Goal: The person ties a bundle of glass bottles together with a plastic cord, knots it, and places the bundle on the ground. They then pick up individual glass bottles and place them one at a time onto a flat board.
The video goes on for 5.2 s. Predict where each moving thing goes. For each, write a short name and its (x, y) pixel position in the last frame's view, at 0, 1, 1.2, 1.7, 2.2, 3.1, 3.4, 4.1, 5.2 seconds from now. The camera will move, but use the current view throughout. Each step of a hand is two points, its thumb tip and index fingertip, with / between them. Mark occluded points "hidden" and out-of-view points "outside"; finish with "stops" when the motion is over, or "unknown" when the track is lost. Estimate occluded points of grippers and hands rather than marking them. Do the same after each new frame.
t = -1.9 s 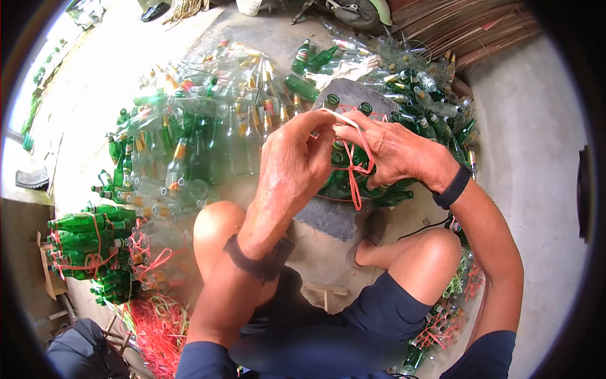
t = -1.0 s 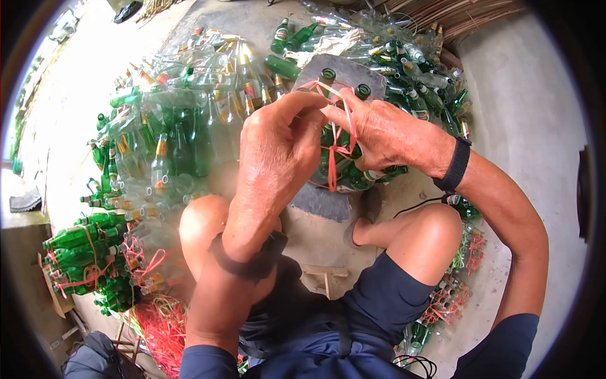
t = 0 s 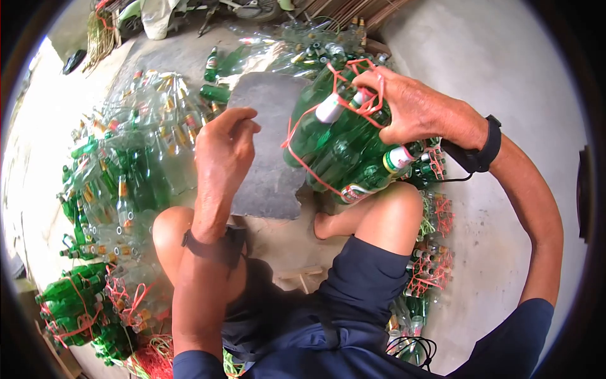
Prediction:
bundle of green glass bottles tied with red cord: (348, 140) (399, 152) (393, 152) (389, 155) (390, 158) stops
left hand: (246, 123)/(253, 113) (276, 131)/(281, 124) (282, 133)/(288, 127) (285, 138)/(289, 135) (304, 139)/(302, 138) (328, 166)/(319, 142) (323, 148)/(320, 136) (299, 133)/(301, 130) (305, 149)/(304, 142)
right hand: (386, 129)/(357, 87) (417, 143)/(414, 122) (410, 146)/(410, 126) (404, 153)/(404, 134) (406, 157)/(408, 139) (405, 155)/(416, 137) (410, 181)/(414, 170) (395, 200)/(398, 192) (374, 198)/(381, 193)

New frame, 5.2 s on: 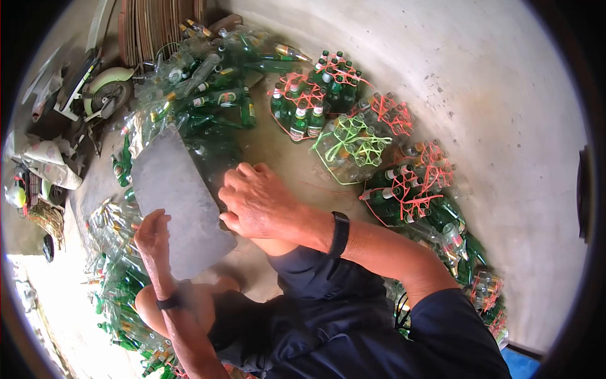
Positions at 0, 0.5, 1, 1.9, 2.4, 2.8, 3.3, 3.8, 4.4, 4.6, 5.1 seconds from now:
left hand: (163, 218)/(163, 211) (169, 214)/(170, 208) (170, 217)/(170, 209) (175, 215)/(175, 208) (177, 214)/(177, 206) (178, 212)/(178, 207) (179, 215)/(179, 208) stops
right hand: (226, 214)/(236, 199) (227, 215)/(236, 200) (225, 214)/(233, 199) (215, 224)/(223, 207) (212, 235)/(217, 220) (214, 238)/(213, 226) (208, 239)/(212, 223) (209, 234)/(213, 219) (210, 230)/(210, 214) (213, 228)/(211, 211) (218, 222)/(216, 206)

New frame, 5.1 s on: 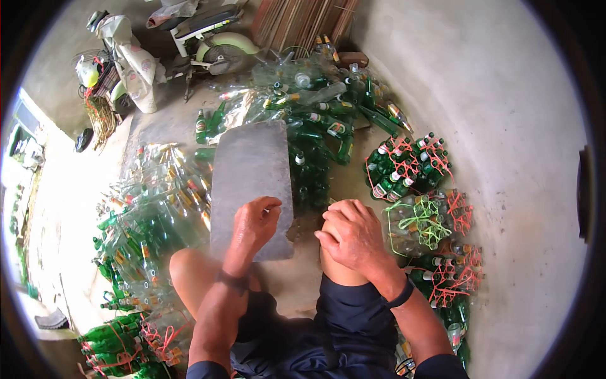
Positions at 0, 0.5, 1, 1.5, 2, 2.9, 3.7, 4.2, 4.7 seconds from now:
left hand: (276, 208)/(276, 202) (277, 210)/(279, 201) (313, 233)/(313, 227) outside/(393, 335) (376, 362)/(357, 354) (262, 171)/(267, 175) (252, 170)/(257, 174) stops
right hand: (322, 234)/(328, 220) (326, 232)/(333, 216) (330, 231)/(336, 217) stops

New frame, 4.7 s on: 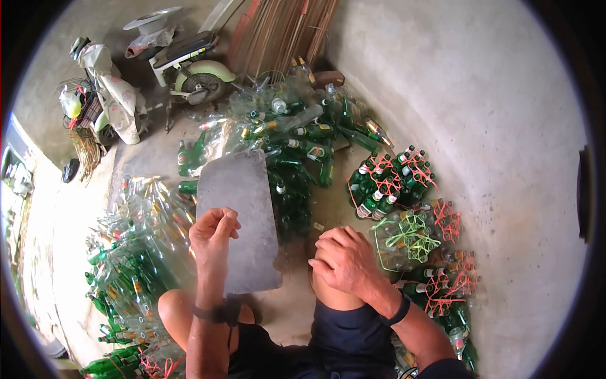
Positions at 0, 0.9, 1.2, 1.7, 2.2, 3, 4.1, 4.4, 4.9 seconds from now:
left hand: (230, 212)/(235, 215) (234, 216)/(240, 220) (234, 215)/(240, 218) (237, 217)/(242, 220) (240, 217)/(245, 221) (239, 217)/(244, 219) (192, 254)/(195, 253) (170, 281)/(172, 278) (189, 281)/(190, 274)

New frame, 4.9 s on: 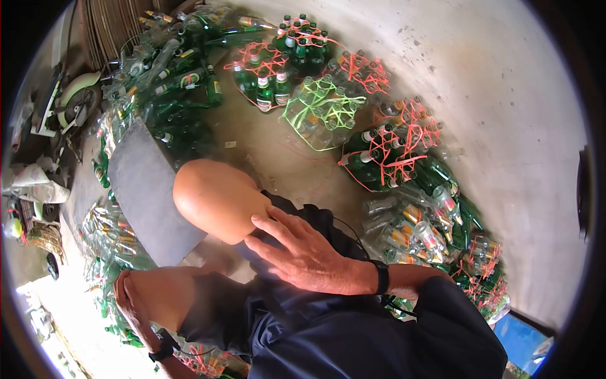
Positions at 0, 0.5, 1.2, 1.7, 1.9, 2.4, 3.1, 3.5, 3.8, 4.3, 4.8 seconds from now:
green glass bottle: hidden hidden hidden hidden hidden hidden (198, 160) (199, 160) (197, 161) (137, 177) (96, 212)
left hand: (125, 280)/(127, 273) (124, 279)/(127, 272) (128, 280)/(127, 271) (127, 284)/(123, 272) (105, 266)/(109, 252) (69, 194)/(79, 181) (67, 212)/(72, 204) (69, 210)/(73, 202) (70, 209)/(75, 202) (65, 221)/(70, 211) (59, 239)/(62, 230)
right hand: (275, 268)/(250, 239) (277, 270)/(256, 241) (272, 252)/(250, 218) (259, 214)/(251, 196) (238, 185)/(240, 178) (186, 140)/(186, 130) (202, 152)/(197, 143) (206, 151)/(204, 142) (201, 146)/(203, 136) (136, 149)/(140, 137) (93, 188)/(97, 174)

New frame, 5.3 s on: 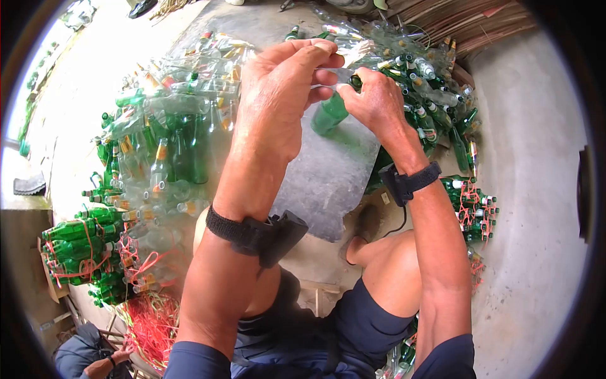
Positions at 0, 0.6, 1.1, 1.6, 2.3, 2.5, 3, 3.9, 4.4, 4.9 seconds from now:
green glass bottle: (333, 110) (322, 109) (319, 109) (323, 108) (328, 108) stops
green glass bottle: hidden hidden hidden hidden hidden hidden (375, 184) (378, 187) (396, 188) (361, 148)
left hand: (322, 43)/(332, 45) (328, 44)/(335, 46) (322, 46)/(330, 49) (325, 48)/(334, 51) (306, 47)/(320, 53) (299, 48)/(315, 52) (317, 52)/(332, 58) (342, 61)/(352, 66) (342, 59)/(347, 65) (324, 54)/(332, 56)
right hand: (345, 86)/(360, 90) (333, 78)/(346, 79) (333, 75)/(345, 72) (329, 72)/(342, 69) (362, 100)/(371, 92) (386, 148)/(390, 145) (382, 190)/(390, 178) (392, 186)/(398, 181) (427, 176)/(435, 172) (389, 129)/(399, 125)

